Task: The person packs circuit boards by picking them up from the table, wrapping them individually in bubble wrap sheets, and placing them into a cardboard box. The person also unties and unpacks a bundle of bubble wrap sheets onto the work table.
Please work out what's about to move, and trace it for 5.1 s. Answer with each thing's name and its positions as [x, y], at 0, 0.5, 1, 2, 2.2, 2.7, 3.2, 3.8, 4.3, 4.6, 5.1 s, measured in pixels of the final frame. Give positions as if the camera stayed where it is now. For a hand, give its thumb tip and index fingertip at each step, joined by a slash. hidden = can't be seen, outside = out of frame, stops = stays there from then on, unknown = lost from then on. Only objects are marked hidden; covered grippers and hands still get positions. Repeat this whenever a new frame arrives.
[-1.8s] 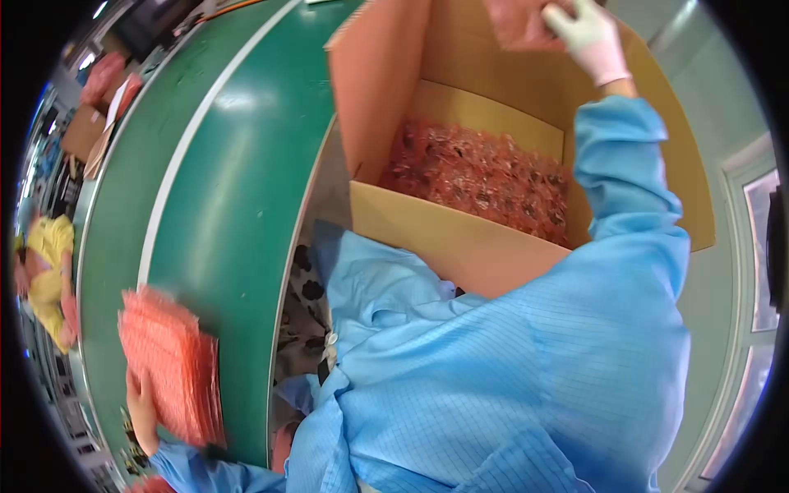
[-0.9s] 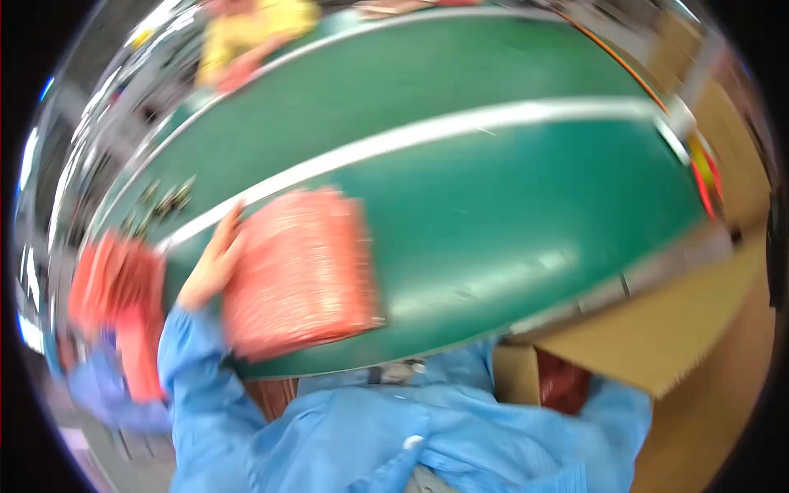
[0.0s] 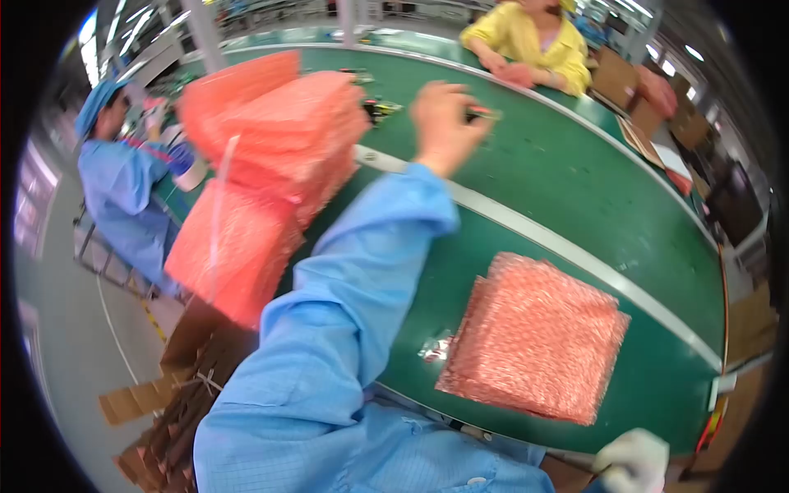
green circuit board: [478, 116] [636, 228] [701, 273] [608, 314] [601, 307] [529, 304] [523, 287] hidden outside hidden hidden
pink bubble wrap bag: [540, 339] [540, 339] [540, 339] [554, 279] [565, 280] [548, 312] [537, 285] hidden outside hidden hidden
green circuit board: [380, 111] [380, 111] [380, 111] [380, 111] [380, 111] [380, 111] [386, 111] [513, 104] [596, 195] [629, 244] [661, 311]
left hand: [484, 119]/[476, 110] [615, 295]/[642, 263] [554, 338]/[592, 307] [565, 253]/[564, 239] [577, 283]/[583, 273] [569, 166]/[574, 139] [378, 106]/[371, 100] [511, 91]/[504, 71] [601, 164]/[607, 119] [546, 144]/[544, 105] [659, 297]/[699, 251]
right hand: [603, 464]/[594, 447] [618, 279]/[634, 244] [692, 271]/[705, 256] [619, 350]/[621, 323] [607, 327]/[620, 279] [650, 293]/[664, 255] [553, 327]/[533, 307] unknown

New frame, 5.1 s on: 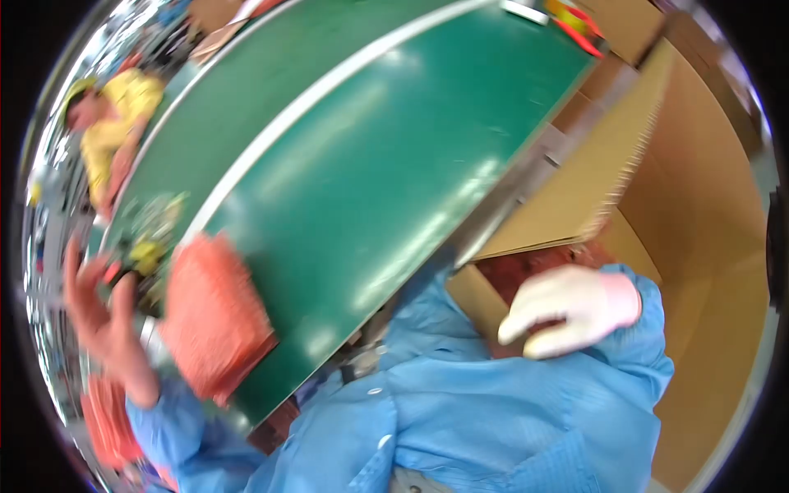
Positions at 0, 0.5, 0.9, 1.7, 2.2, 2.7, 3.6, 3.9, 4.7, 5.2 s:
green circuit board: [145, 246] [131, 303] [120, 243] [159, 328] [177, 345] hidden [598, 221] hidden hidden hidden
pink bubble wrap bag: [215, 314] [215, 314] [210, 313] [151, 322] [178, 334] [666, 60] [594, 220] hidden hidden hidden
green circuit board: hidden [114, 359] [114, 359] [114, 359] [114, 359] hidden hidden hidden [121, 337] [109, 318]
left hand: [120, 276]/[77, 239] [177, 310]/[122, 307] [219, 307]/[199, 287] [156, 327]/[151, 317] [91, 341]/[86, 323] [109, 301]/[110, 285] [148, 356]/[152, 348] [131, 334]/[135, 333] [123, 340]/[115, 354] [118, 310]/[101, 319]
right hand: [530, 352]/[513, 340] [162, 339]/[148, 304] [161, 203]/[141, 170] [189, 317]/[136, 295] [191, 332]/[179, 342] unknown

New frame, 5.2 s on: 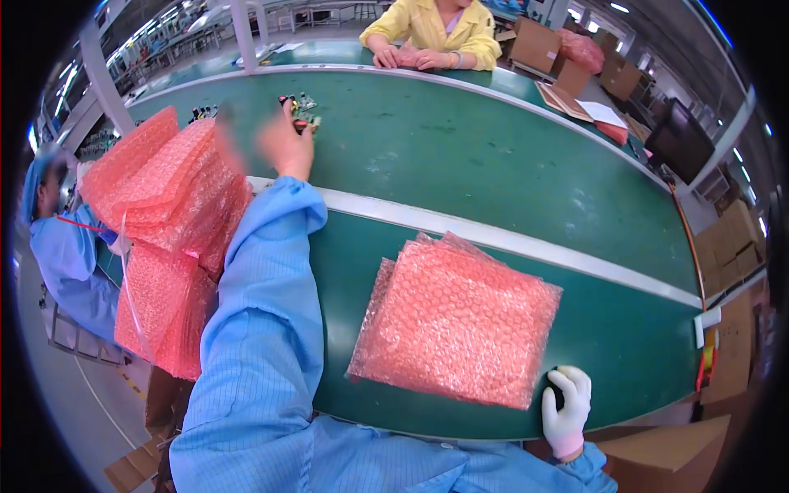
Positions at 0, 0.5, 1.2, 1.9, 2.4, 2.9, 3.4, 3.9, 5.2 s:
green circuit board: [302, 117] [542, 227] [634, 251] [523, 307] [420, 304] [572, 473] outside hidden hidden
pink bubble wrap bag: [462, 318] [462, 318] [479, 309] [476, 296] [459, 305] [675, 470] outside hidden hidden
left hand: [310, 125]/[288, 101] [531, 275]/[574, 245] [493, 287]/[498, 265] [518, 298]/[534, 268] [440, 186]/[474, 132] [427, 150]/[440, 108] [318, 169]/[313, 166] [304, 190]/[298, 189] [301, 99]/[288, 93]
right hand: [552, 391]/[554, 378] [521, 308]/[553, 266] [634, 259]/[657, 224] [528, 313]/[537, 243] [467, 321]/[446, 313] unknown

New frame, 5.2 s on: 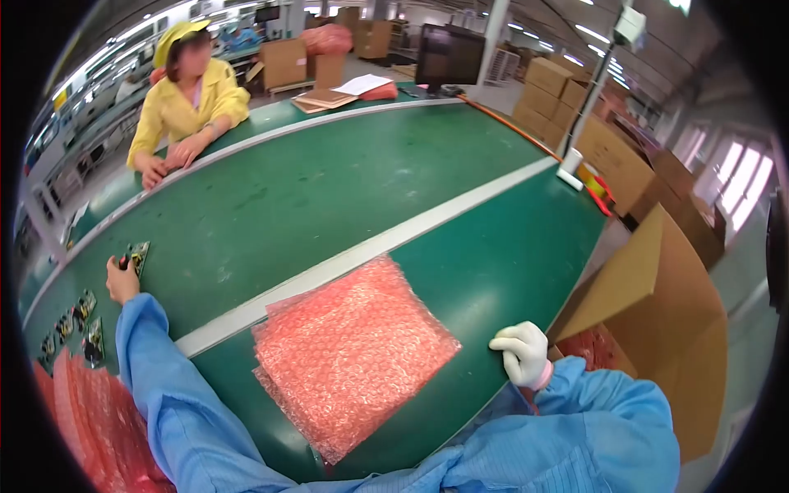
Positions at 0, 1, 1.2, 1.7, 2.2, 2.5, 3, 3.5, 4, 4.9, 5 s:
green circuit board: [134, 259] [350, 277] [350, 263] [413, 203] [411, 246] [428, 350] [437, 254] [430, 281] [395, 324] [310, 337] [311, 335]
pink bubble wrap bag: [355, 355] [355, 355] [355, 355] [355, 355] [331, 331] [324, 344] [313, 323] [336, 337] [334, 340] [322, 340] [325, 338]
left hand: [128, 259]/[116, 258] [369, 335]/[388, 293] [378, 325]/[391, 277] [356, 388]/[346, 309] [336, 319]/[326, 290] [342, 354]/[351, 320] [299, 319]/[298, 286] [343, 351]/[337, 333] [360, 348]/[358, 334] [278, 318]/[267, 277] [280, 318]/[271, 282]
right hand: [508, 348]/[496, 344] [366, 345]/[362, 293] [371, 309]/[359, 276] [435, 227]/[442, 190] [443, 280]/[455, 233] [470, 352]/[443, 324] [488, 279]/[474, 217] [473, 293]/[453, 244] [434, 334]/[398, 273] [358, 353]/[325, 363] [351, 350]/[328, 355]

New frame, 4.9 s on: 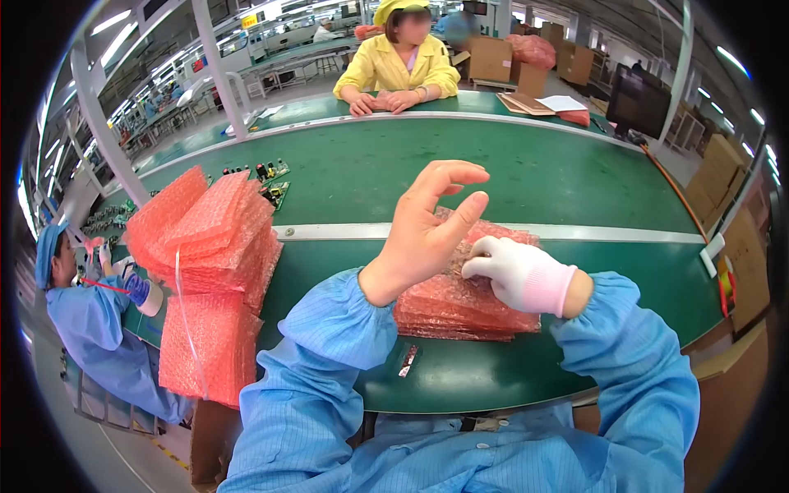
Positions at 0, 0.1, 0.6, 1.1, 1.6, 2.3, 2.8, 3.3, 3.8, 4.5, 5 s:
green circuit board: [466, 256] [466, 256] hidden outside hidden hidden hidden hidden hidden hidden hidden
pink bubble wrap bag: [475, 261] [477, 263] [747, 333] outside hidden hidden hidden hidden hidden hidden hidden
left hand: [478, 200]/[481, 175] [479, 200]/[483, 178] [449, 201]/[450, 187] [372, 188]/[378, 185] [368, 222]/[365, 214] unknown

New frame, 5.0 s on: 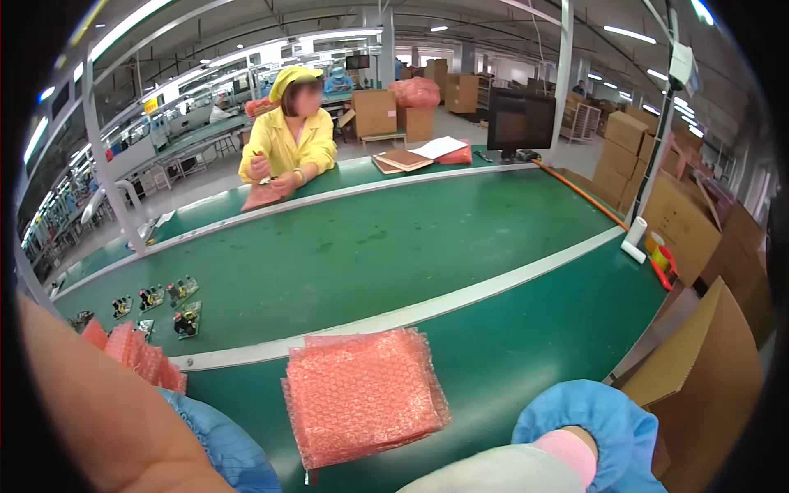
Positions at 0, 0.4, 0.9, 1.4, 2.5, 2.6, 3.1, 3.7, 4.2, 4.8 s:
green circuit board: [187, 320] [187, 320] [187, 320] [187, 320] [198, 316] [198, 312] [390, 340] [445, 283] [401, 371] [391, 403]
pink bubble wrap bag: [366, 394] [366, 394] [366, 394] [366, 394] [366, 394] [366, 394] [366, 394] [362, 389] [350, 379] [347, 383]

